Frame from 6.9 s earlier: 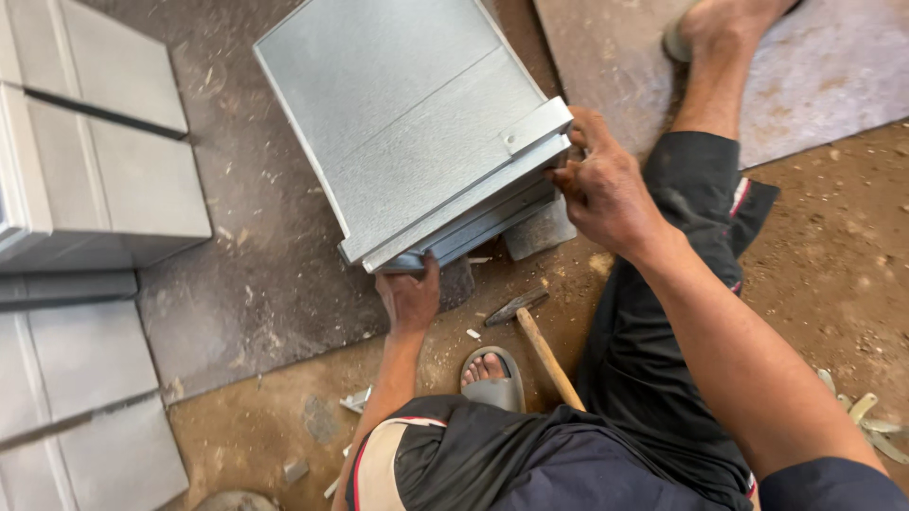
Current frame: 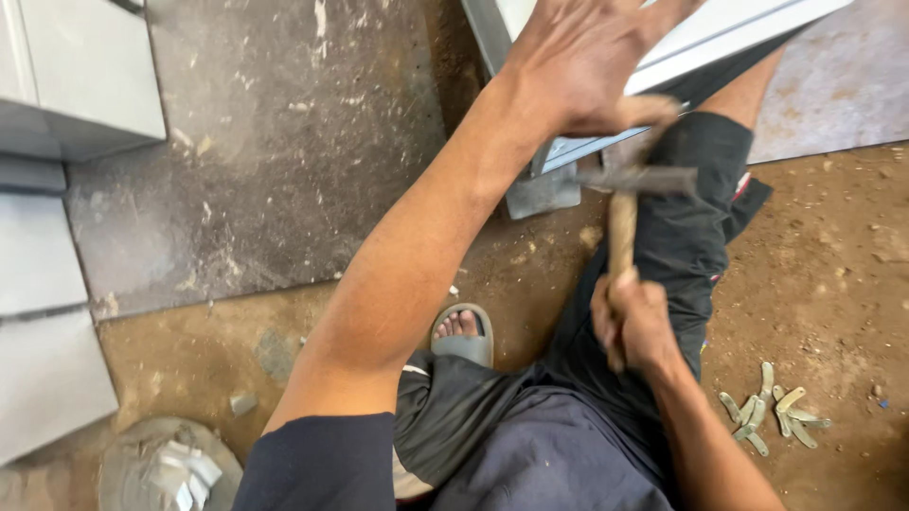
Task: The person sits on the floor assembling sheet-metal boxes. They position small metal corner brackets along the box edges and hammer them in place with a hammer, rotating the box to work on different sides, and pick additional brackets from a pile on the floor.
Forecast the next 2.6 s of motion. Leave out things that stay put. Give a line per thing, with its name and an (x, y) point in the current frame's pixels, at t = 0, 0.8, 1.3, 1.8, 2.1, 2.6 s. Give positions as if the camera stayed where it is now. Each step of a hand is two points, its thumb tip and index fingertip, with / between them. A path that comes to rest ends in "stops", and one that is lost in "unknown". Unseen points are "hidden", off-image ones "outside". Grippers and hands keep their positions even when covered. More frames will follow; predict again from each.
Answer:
open sheet-metal box: (668, 57) (313, 70) (218, 151) (246, 162) (229, 180) (229, 180)
wooden-handled hammer: (622, 234) (535, 275) (539, 273) (542, 274) (553, 274) (567, 278)
left hand: (646, 107)/outside (243, 148)/(209, 86) (241, 238)/(206, 201) (341, 207)/(309, 220) (177, 288)/(150, 282) (262, 393)/(250, 393)
right hand: (608, 280)/(602, 311) (525, 300)/(547, 312) (529, 300)/(552, 311) (532, 299)/(558, 309) (547, 307)/(572, 292) (597, 292)/(603, 282)

